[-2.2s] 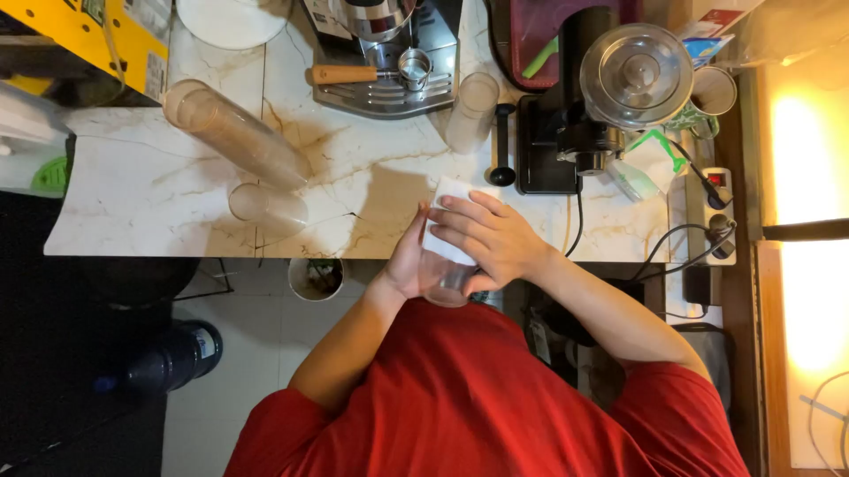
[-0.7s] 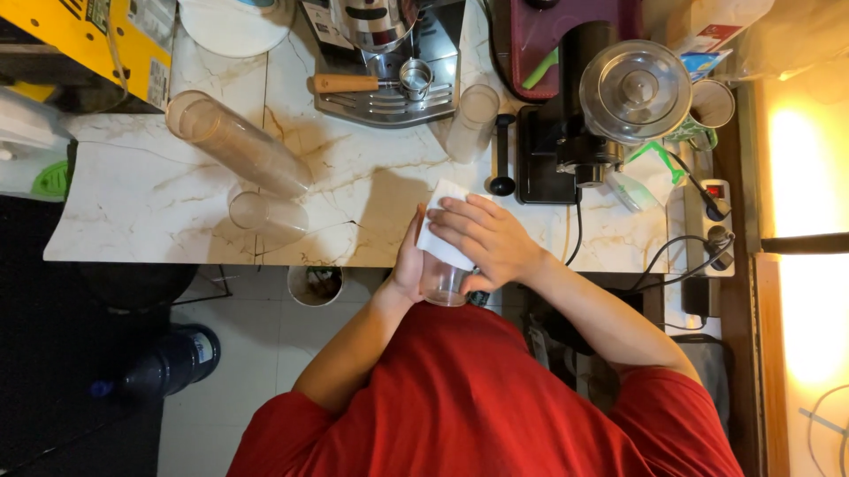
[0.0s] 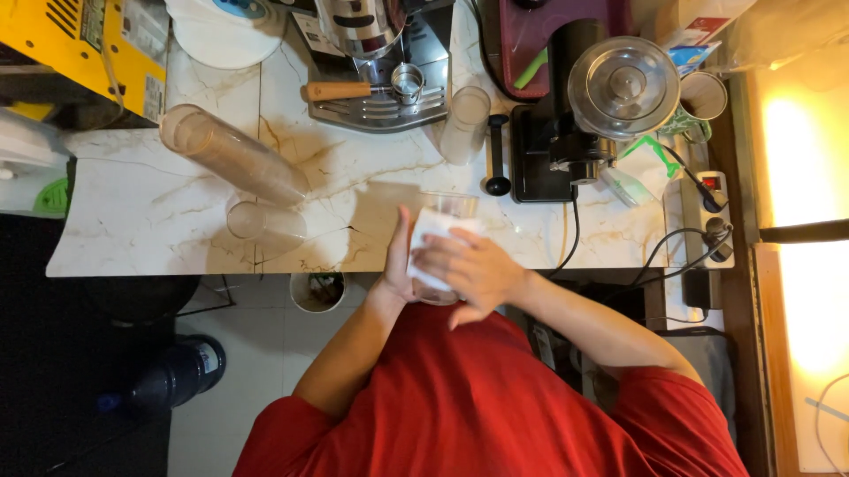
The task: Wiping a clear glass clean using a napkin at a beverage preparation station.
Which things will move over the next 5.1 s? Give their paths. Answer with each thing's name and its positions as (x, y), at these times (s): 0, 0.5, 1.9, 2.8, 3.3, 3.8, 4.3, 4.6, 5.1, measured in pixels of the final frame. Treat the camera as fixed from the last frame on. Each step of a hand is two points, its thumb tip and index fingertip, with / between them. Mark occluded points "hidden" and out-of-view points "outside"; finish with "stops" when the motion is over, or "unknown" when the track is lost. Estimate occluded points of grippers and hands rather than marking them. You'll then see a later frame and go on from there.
clear plastic cup: (442, 246) (445, 249) (446, 253) (446, 256) (438, 248) (414, 228) (427, 236) stops
white paper napkin: (439, 248) (441, 233) (459, 274) (456, 270) (447, 255) (416, 226) (429, 230) (429, 235) (428, 249)
left hand: (397, 204)/(456, 225) (415, 208)/(464, 218) (459, 293)/(461, 203) (453, 284)/(460, 205) (437, 266)/(442, 195) (405, 229)/(412, 184) (415, 241)/(431, 210) (377, 222)/(430, 213) (394, 201)/(439, 225)
right hand: (447, 334)/(411, 266) (444, 321)/(413, 247) (460, 244)/(455, 218) (459, 249)/(456, 224) (490, 289)/(486, 231) (478, 269)/(464, 215) (434, 302)/(419, 252) (437, 317)/(400, 253) (436, 331)/(398, 272)

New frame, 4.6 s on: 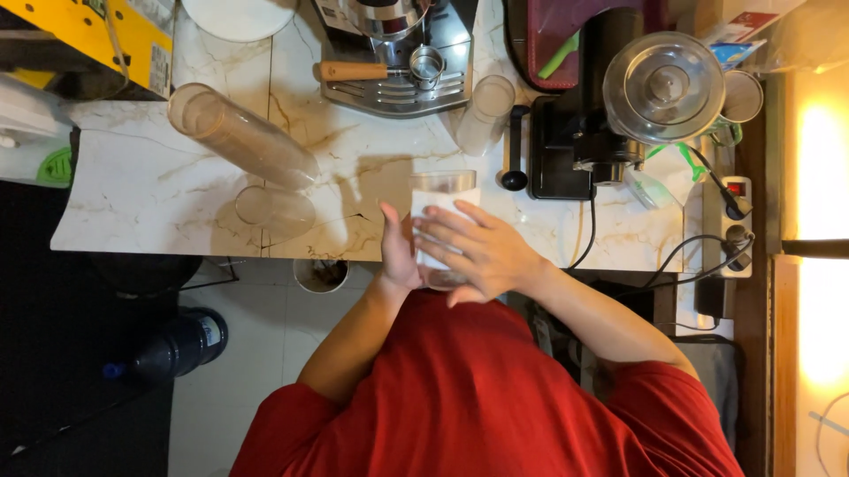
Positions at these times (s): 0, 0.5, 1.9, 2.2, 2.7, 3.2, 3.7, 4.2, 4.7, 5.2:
white paper napkin: (442, 227) (440, 241) (456, 216) (439, 256) (436, 252) (437, 240) (443, 216) (439, 209) (449, 238) (457, 252)
left hand: (387, 209)/(443, 201) (407, 188)/(452, 216) (414, 182)/(462, 208) (414, 200)/(464, 233) (389, 199)/(451, 235) (391, 196)/(446, 213) (408, 185)/(454, 224) (411, 193)/(470, 207) (415, 197)/(468, 201) (446, 244)/(465, 194)
right hand: (447, 311)/(411, 243) (444, 324)/(408, 262) (458, 287)/(434, 215) (449, 336)/(413, 274) (444, 335)/(407, 270) (442, 328)/(409, 259) (450, 307)/(418, 232) (448, 295)/(421, 221) (472, 264)/(465, 240) (464, 218)/(474, 184)

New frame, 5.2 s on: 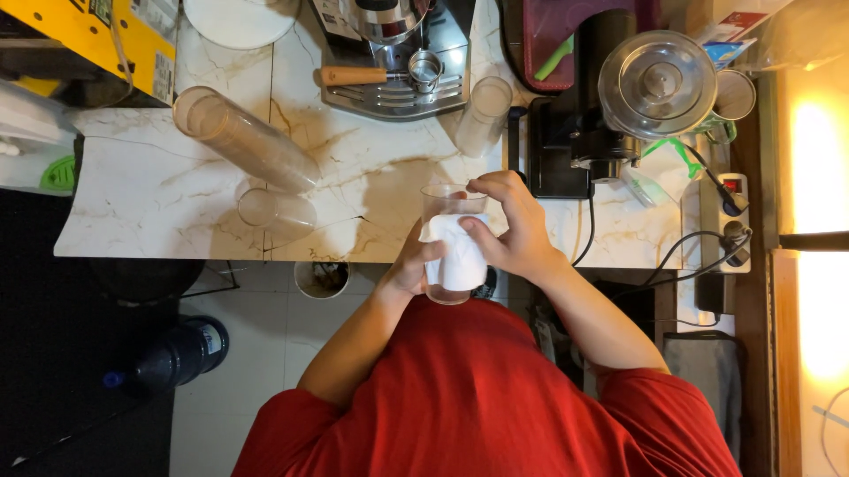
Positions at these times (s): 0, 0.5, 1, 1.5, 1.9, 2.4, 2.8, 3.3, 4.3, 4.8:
clear plastic cup: (451, 244) (449, 243) (422, 223) (433, 224) (455, 234) (455, 232) (447, 225) (446, 224) (458, 237) (456, 226)
white paper napkin: (456, 252) (454, 254) (427, 230) (444, 230) (453, 237) (452, 247) (443, 254) (442, 259) (462, 210) (450, 230)
left hand: (445, 244)/(463, 196) (443, 253)/(457, 193) (415, 227)/(425, 173) (427, 226)/(431, 175) (434, 225)/(459, 194) (415, 201)/(462, 204) (417, 184)/(454, 216) (408, 187)/(451, 216) (433, 186)/(467, 191) (426, 196)/(460, 199)
right hand: (463, 218)/(472, 184) (498, 184)/(495, 194) (491, 280)/(486, 267) (490, 249)/(497, 244) (453, 255)/(440, 245) (456, 290)/(424, 251) (447, 306)/(420, 251) (450, 318)/(420, 255) (466, 280)/(442, 200) (460, 280)/(435, 215)

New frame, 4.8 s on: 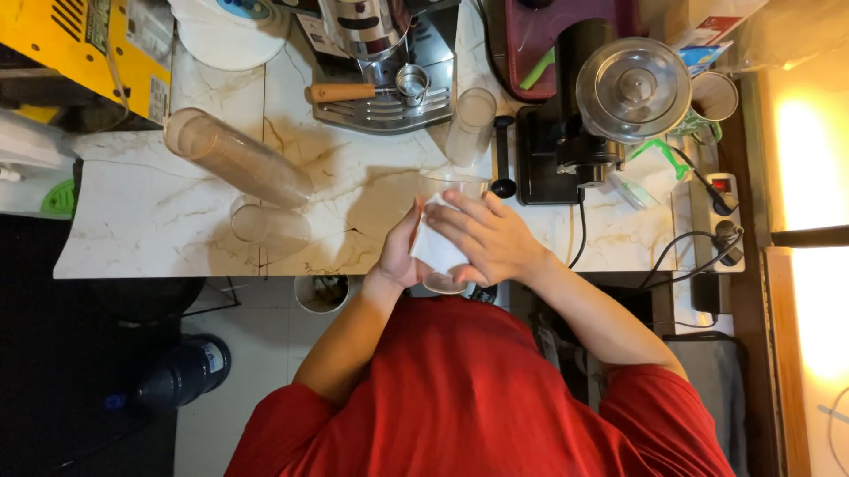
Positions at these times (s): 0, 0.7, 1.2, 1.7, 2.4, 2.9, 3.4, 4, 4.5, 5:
clear plastic cup: (450, 232) (450, 232) (443, 225) (439, 228) (441, 231) (441, 231) (436, 221) (440, 223) (437, 219) (435, 216)
white paper napkin: (442, 236) (452, 204) (441, 243) (435, 248) (445, 217) (439, 236) (432, 253) (440, 244) (432, 269) (435, 241)
left hand: (419, 203)/(452, 205) (418, 189)/(455, 188) (406, 183)/(446, 216) (404, 199)/(461, 204) (411, 209)/(439, 203) (418, 207)/(452, 191) (396, 187)/(456, 183) (410, 201)/(457, 211) (399, 181)/(463, 201) (395, 186)/(462, 202)
right hand: (453, 284)/(426, 221) (456, 258)/(427, 215) (451, 300)/(423, 248) (453, 298)/(424, 258) (461, 271)/(434, 227) (457, 282)/(428, 244) (453, 296)/(423, 262) (463, 291)/(433, 253) (460, 316)/(426, 284) (448, 280)/(428, 256)

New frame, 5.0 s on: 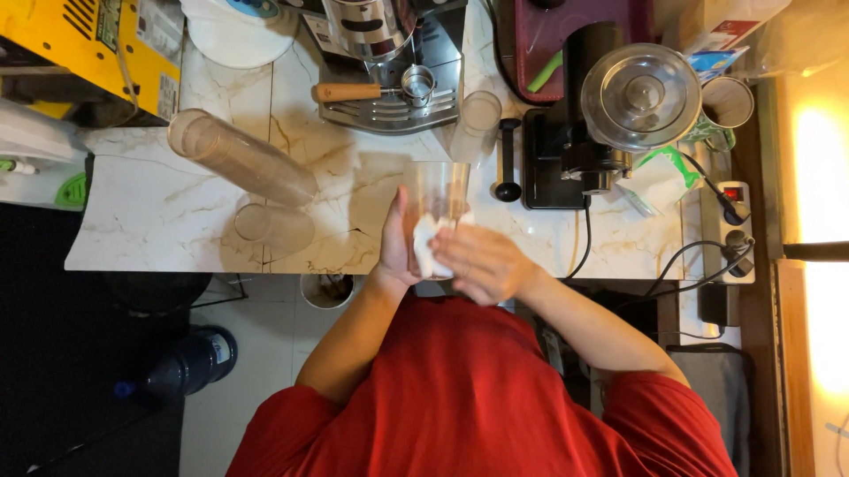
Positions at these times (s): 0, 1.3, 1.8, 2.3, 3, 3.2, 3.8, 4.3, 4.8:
clear plastic cup: (436, 219) (447, 233) (450, 237) (446, 235) (441, 230) (444, 246) (450, 241) (445, 242) (438, 221)
white paper napkin: (435, 244) (440, 238) (449, 233) (446, 242) (435, 261) (447, 224) (449, 224) (447, 222) (438, 227)
left hand: (397, 188)/(464, 205) (418, 195)/(452, 210) (422, 203)/(468, 205) (413, 190)/(446, 212) (406, 196)/(450, 216) (409, 193)/(442, 206) (420, 192)/(450, 202) (424, 191)/(462, 207) (402, 192)/(458, 193)
right hand: (447, 284)/(428, 259) (461, 293)/(429, 251) (451, 305)/(434, 255) (441, 318)/(420, 258) (444, 322)/(408, 271) (455, 300)/(419, 230) (451, 302)/(419, 233) (448, 295)/(420, 223) (443, 290)/(424, 216)

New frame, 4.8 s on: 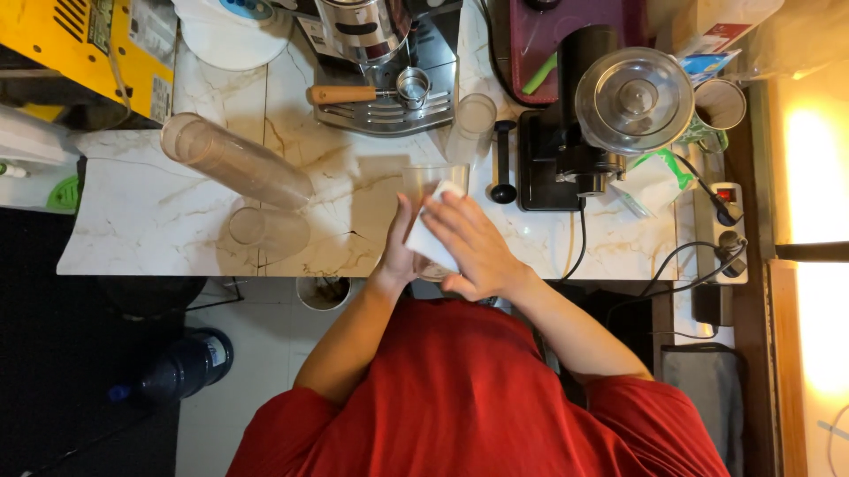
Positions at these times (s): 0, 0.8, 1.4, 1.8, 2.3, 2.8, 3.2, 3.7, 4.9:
clear plastic cup: (435, 221) (456, 234) (464, 250) (465, 247) (467, 256) (465, 257) stops
white paper napkin: (435, 228) (453, 238) (462, 204) (458, 208) (457, 241) (455, 238) (456, 218) (456, 241) (459, 238)
left hand: (399, 193)/(456, 193) (462, 293)/(438, 205) (480, 291)/(460, 220) (478, 291)/(460, 214) (484, 297)/(461, 221) (475, 246)/(461, 229) (471, 301)/(460, 223) (474, 300)/(438, 219) (465, 301)/(453, 221)
right hand: (442, 291)/(421, 217) (485, 250)/(468, 188) (487, 248)/(474, 204) (483, 238)/(470, 205) (492, 239)/(479, 217) (479, 238)/(470, 222) (482, 234)/(472, 225) (477, 238)/(469, 234) (482, 246)/(477, 250)

